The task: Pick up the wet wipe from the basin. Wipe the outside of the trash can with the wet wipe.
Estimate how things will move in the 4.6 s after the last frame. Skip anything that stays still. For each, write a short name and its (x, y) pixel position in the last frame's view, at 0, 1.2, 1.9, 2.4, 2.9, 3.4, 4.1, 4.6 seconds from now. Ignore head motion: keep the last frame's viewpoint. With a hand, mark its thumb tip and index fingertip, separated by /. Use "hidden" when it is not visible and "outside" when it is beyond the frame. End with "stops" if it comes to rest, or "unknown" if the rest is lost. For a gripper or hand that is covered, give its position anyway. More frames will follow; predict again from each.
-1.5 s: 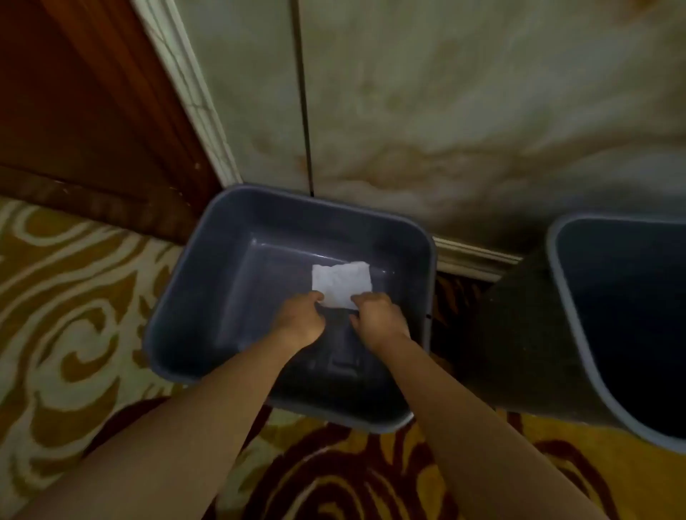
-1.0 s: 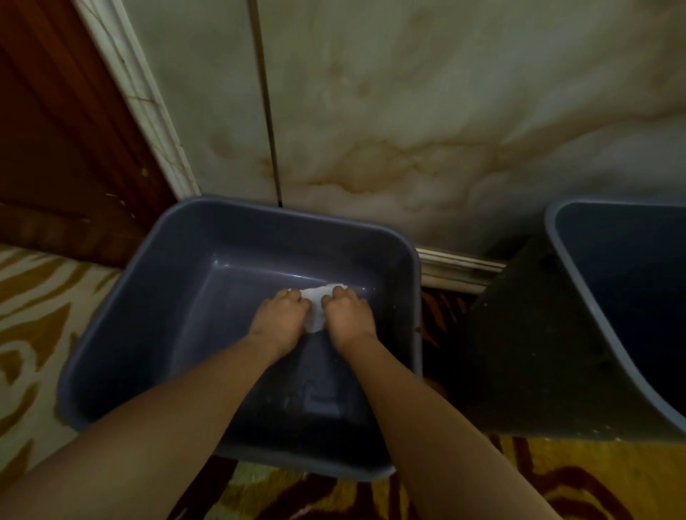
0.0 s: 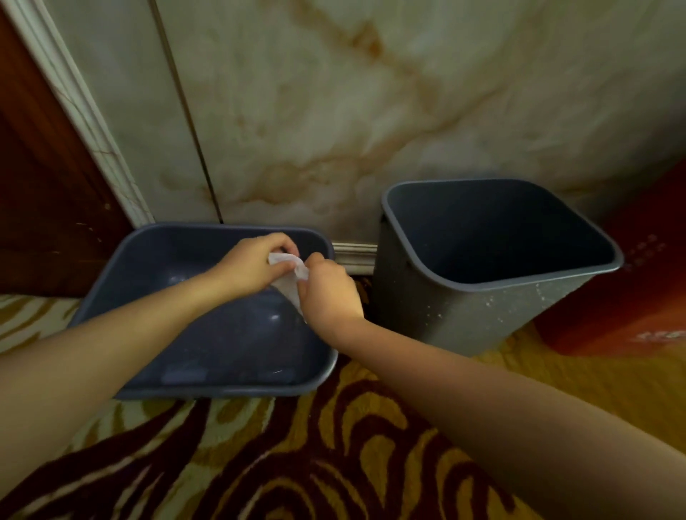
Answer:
white wet wipe: (289, 277) (592, 352) (643, 225) (509, 255) (591, 356) (499, 261) (641, 438) (514, 289)
gray plastic trash can: (482, 268) (454, 273) (497, 330) (471, 355) (470, 346) (492, 347) (500, 369) (512, 373)
left hand: (296, 260)/(299, 258) (519, 286)/(499, 294) (503, 225)/(502, 241) (466, 251)/(475, 262) (458, 254)/(469, 257) (467, 258)/(479, 265) (476, 290)/(487, 290) (490, 297)/(507, 295)
right hand: (305, 276)/(307, 266) (604, 343)/(586, 349) (651, 226)/(620, 252) (503, 268)/(513, 234) (610, 350)/(595, 348) (470, 281)/(482, 255) (636, 459)/(638, 438) (513, 308)/(518, 279)

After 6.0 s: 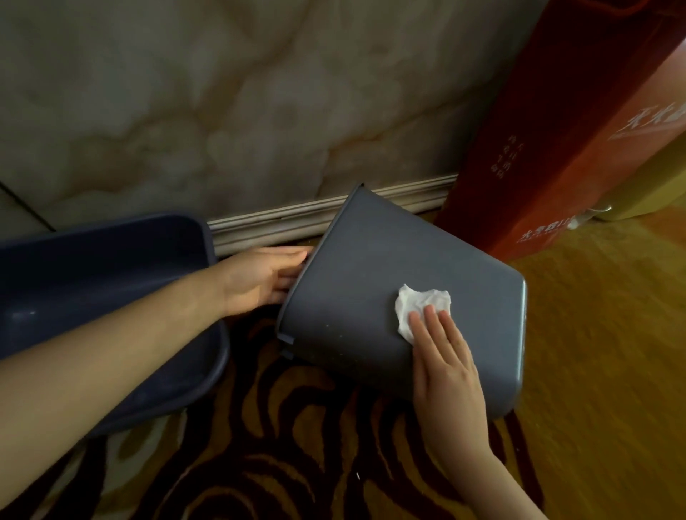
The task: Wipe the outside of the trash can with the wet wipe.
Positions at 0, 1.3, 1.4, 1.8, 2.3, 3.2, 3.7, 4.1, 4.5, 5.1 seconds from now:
white wet wipe: (420, 308) (354, 201) (399, 215) (520, 241) (334, 213) (429, 213) (410, 239) (530, 239) (328, 204) (337, 198)
gray plastic trash can: (399, 302) (413, 296) (410, 292) (412, 272) (416, 274) (411, 262) (414, 259) (407, 255) (422, 250) (389, 267)
left hand: (308, 257)/(325, 254) (321, 193)/(350, 203) (323, 192)/(348, 201) (331, 192)/(355, 196) (328, 183)/(355, 198) (333, 166)/(348, 173) (329, 162)/(344, 162) (329, 157)/(346, 175) (317, 187)/(360, 197) (326, 136)/(342, 154)
right hand: (415, 352)/(414, 311) (362, 225)/(358, 201) (406, 233)/(403, 211) (521, 256)/(520, 244) (326, 253)/(325, 218) (437, 250)/(429, 241) (405, 274)/(408, 245) (528, 260)/(528, 248) (332, 215)/(330, 204) (346, 195)/(339, 181)

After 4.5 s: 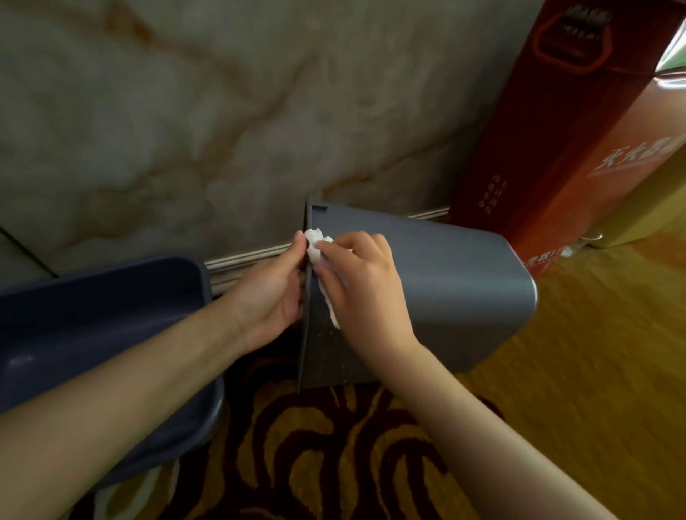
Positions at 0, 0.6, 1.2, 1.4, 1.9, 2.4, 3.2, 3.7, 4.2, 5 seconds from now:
white wet wipe: (318, 250) (324, 247) (306, 234) (364, 274) (320, 245) (458, 303) (387, 307) (358, 317) (395, 233) (388, 201)
gray plastic trash can: (411, 292) (379, 309) (380, 311) (371, 308) (377, 315) (370, 299) (360, 304) (361, 297) (350, 255) (357, 267)
left hand: (307, 233)/(349, 241) (314, 187)/(330, 203) (307, 175)/(322, 194) (309, 184)/(324, 187) (306, 178)/(325, 190) (334, 164)/(346, 165) (321, 186)/(336, 192) (328, 172)/(341, 172) (389, 275)/(394, 277) (384, 292)/(392, 298)
right hand: (322, 261)/(320, 249) (332, 246)/(326, 231) (304, 243)/(305, 221) (362, 292)/(360, 269) (327, 253)/(324, 237) (461, 300)/(458, 292) (392, 321)/(388, 305) (346, 346)/(352, 315) (393, 229)/(394, 223) (389, 189)/(376, 209)

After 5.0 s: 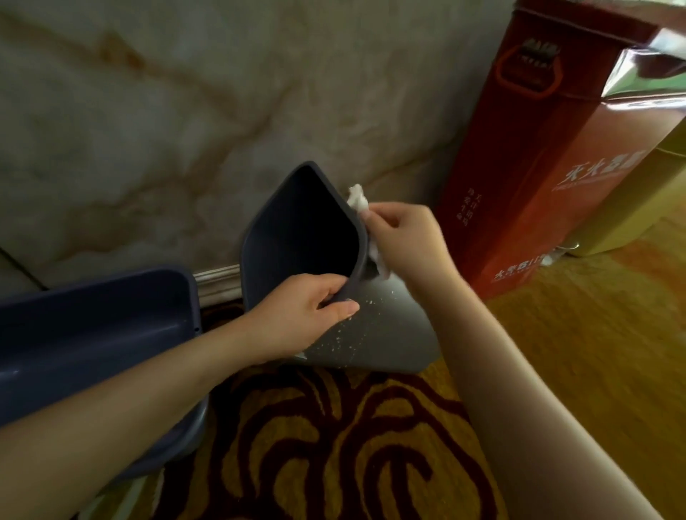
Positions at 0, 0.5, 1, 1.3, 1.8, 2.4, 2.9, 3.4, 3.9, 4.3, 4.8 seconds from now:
white wet wipe: (363, 214) (441, 327) (388, 275) (451, 323) (438, 296) (361, 225) (463, 306) (354, 259) (324, 300) (449, 317) (317, 209)
gray plastic trash can: (334, 277) (351, 288) (357, 284) (361, 287) (362, 287) (379, 305) (363, 289) (357, 290) (348, 277) (344, 276) (358, 284)
left hand: (359, 300)/(367, 305) (341, 328)/(369, 300) (349, 319)/(376, 291) (345, 326)/(377, 301) (363, 314)/(394, 288) (351, 235)/(381, 229) (329, 215)/(347, 205) (316, 214)/(331, 206) (293, 209)/(306, 200) (290, 207)/(299, 198) (298, 209)/(317, 201)
right hand: (363, 203)/(353, 222) (448, 325)/(445, 317) (397, 276)/(391, 266) (463, 310)/(449, 319) (439, 285)/(431, 299) (367, 232)/(367, 212) (471, 303)/(471, 295) (348, 274)/(346, 267) (327, 309)/(324, 299) (453, 319)/(447, 320) (325, 227)/(323, 214)

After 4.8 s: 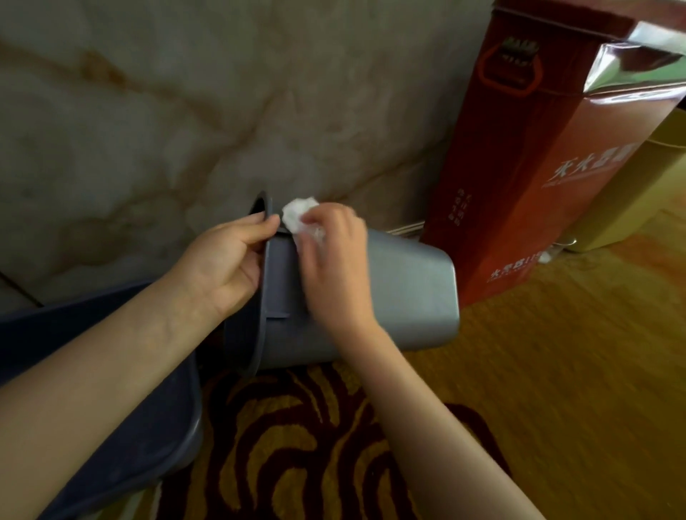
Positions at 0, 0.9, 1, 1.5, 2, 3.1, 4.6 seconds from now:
white wet wipe: (300, 217) (362, 258) (296, 265) (433, 295) (395, 293) (337, 197) (387, 285)
gray plastic trash can: (345, 289) (339, 288) (340, 284) (338, 278) (328, 276) (337, 259) (296, 253)
left hand: (282, 217)/(300, 208) (291, 217)/(307, 209) (289, 212)/(301, 208) (285, 197)/(291, 196) (330, 147)/(336, 156) (340, 159)/(353, 174) (330, 245)/(330, 242)
right hand: (309, 234)/(307, 221) (364, 277)/(366, 250) (300, 295)/(290, 267) (423, 312)/(428, 292) (395, 299)/(401, 269) (329, 235)/(340, 195) (395, 283)/(403, 262)

